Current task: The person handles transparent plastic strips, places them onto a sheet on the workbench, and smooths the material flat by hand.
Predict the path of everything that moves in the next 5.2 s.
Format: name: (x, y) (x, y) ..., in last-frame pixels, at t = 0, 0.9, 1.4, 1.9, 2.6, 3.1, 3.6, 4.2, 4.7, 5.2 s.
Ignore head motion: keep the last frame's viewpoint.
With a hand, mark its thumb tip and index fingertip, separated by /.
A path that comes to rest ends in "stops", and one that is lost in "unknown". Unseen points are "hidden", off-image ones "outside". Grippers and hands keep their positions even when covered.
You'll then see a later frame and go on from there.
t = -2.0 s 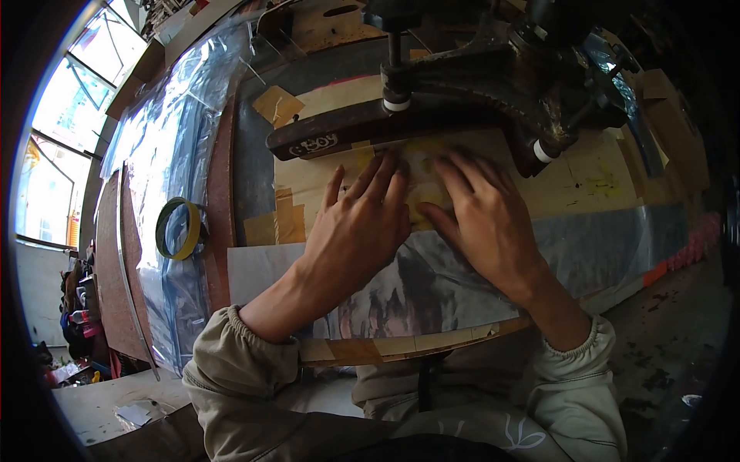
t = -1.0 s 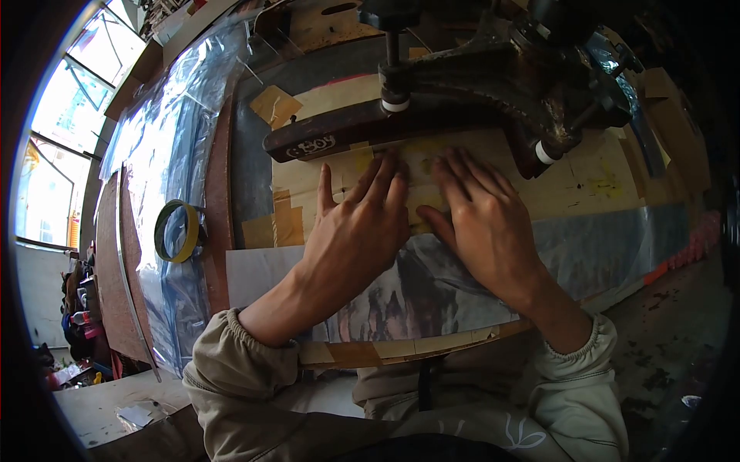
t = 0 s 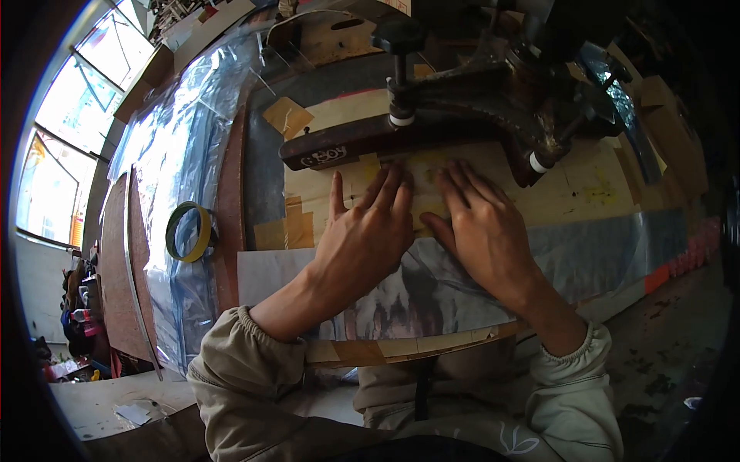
transparent plastic sheet: (424, 234) (467, 291) stops
left hand: (397, 217)/(403, 175) (459, 336)/(488, 289) (450, 336)/(488, 291) (450, 337)/(486, 291) (460, 346)/(487, 290) (460, 350)/(486, 290) (462, 347)/(486, 291) (463, 350)/(486, 290) stops
right hand: (427, 214)/(447, 173) (489, 313)/(488, 290) (491, 314)/(487, 293) (491, 314)/(489, 288) stops

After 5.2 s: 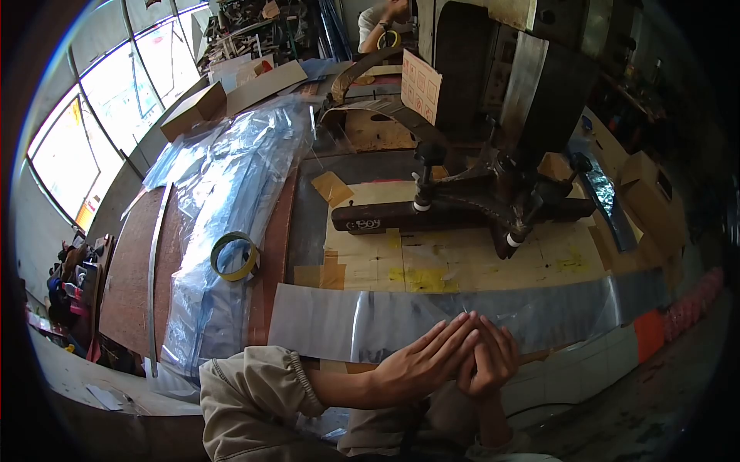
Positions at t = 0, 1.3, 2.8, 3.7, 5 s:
transparent plastic sheet: (460, 329) (459, 329) (460, 329) (459, 332) (498, 340)
left hand: (456, 380)/(470, 328) (442, 368)/(470, 330) unknown

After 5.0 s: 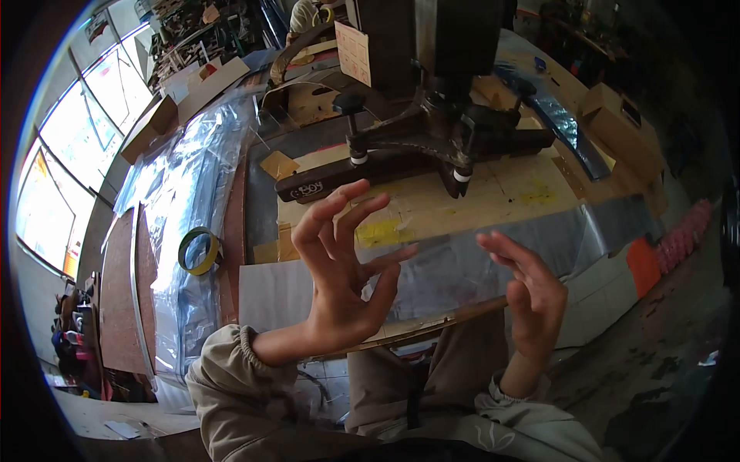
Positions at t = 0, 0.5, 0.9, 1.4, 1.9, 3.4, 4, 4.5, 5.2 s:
transparent plastic sheet: (445, 275) (427, 258) (453, 252) (451, 245) (455, 247) (468, 366) (445, 311) (428, 293) (440, 289)
left hand: (393, 266)/(335, 185) (393, 246)/(353, 147) (392, 244)/(385, 178) (385, 229)/(384, 186) (387, 227)/(386, 212) (435, 348)/(436, 342) (361, 303)/(361, 304) (368, 303)/(366, 295) (372, 287)/(368, 283)
right hand: (500, 281)/(497, 239) (485, 212)/(480, 187) (529, 190)/(517, 172) (543, 182)/(517, 168) (540, 185)/(514, 180) (524, 323)/(505, 321) (504, 288)/(490, 284) (479, 252)/(472, 251) (502, 229)/(492, 233)

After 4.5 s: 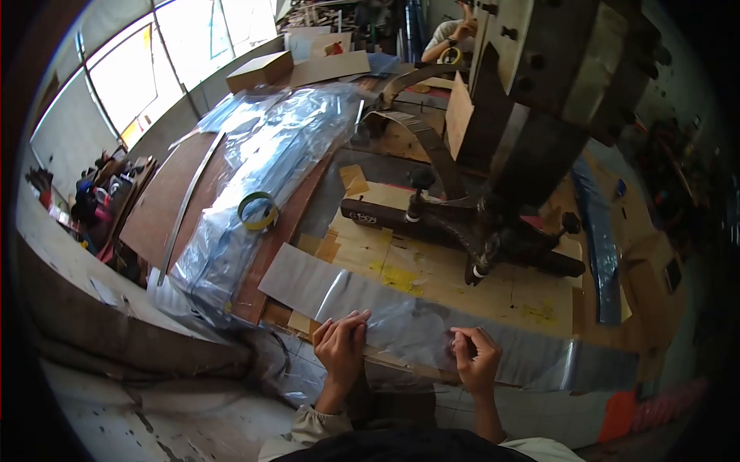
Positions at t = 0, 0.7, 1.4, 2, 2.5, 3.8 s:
right hand: (459, 334)/(455, 330) (487, 327)/(479, 325) (486, 325)/(479, 323) stops

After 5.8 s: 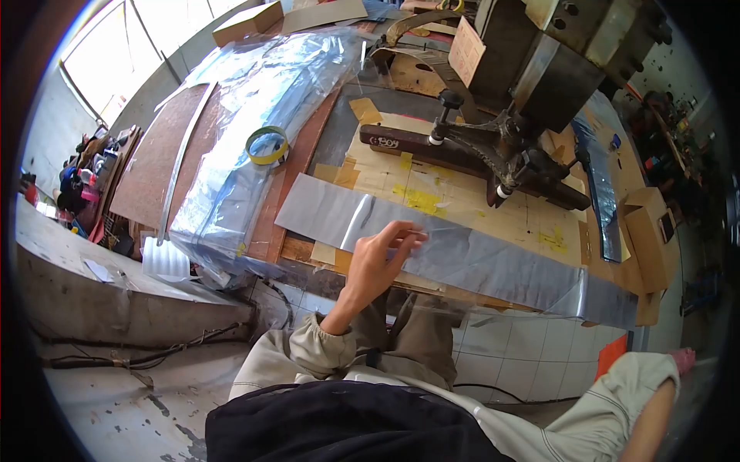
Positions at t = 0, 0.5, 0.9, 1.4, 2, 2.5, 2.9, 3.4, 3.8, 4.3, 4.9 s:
transparent plastic sheet: (445, 271) (460, 268) (461, 265) (464, 276) (486, 277) (473, 267) (472, 255) (466, 244) (469, 241) stops
left hand: (419, 236)/(421, 226) (457, 228)/(454, 216) (465, 280)/(464, 241) (456, 302)/(464, 258) (454, 280)/(449, 241) (469, 271)/(469, 238) (476, 262)/(478, 232) (465, 227)/(460, 208) (462, 220)/(462, 201) stops

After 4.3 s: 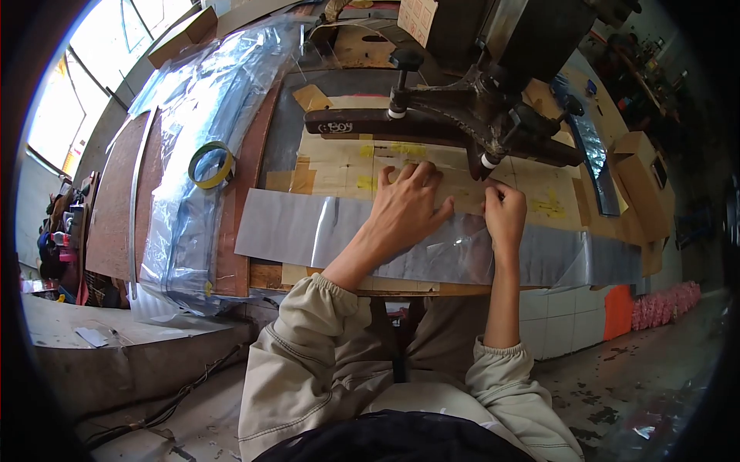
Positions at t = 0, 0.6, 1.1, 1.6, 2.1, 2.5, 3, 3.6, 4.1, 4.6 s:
left hand: (448, 200)/(436, 176) (447, 200)/(440, 177) (447, 214)/(448, 179) (447, 215)/(448, 175) (443, 212)/(443, 172) (442, 212)/(443, 171) (440, 210)/(443, 170) stops
right hand: (489, 186)/(483, 179) (491, 176)/(491, 173) (462, 213)/(480, 189) stops

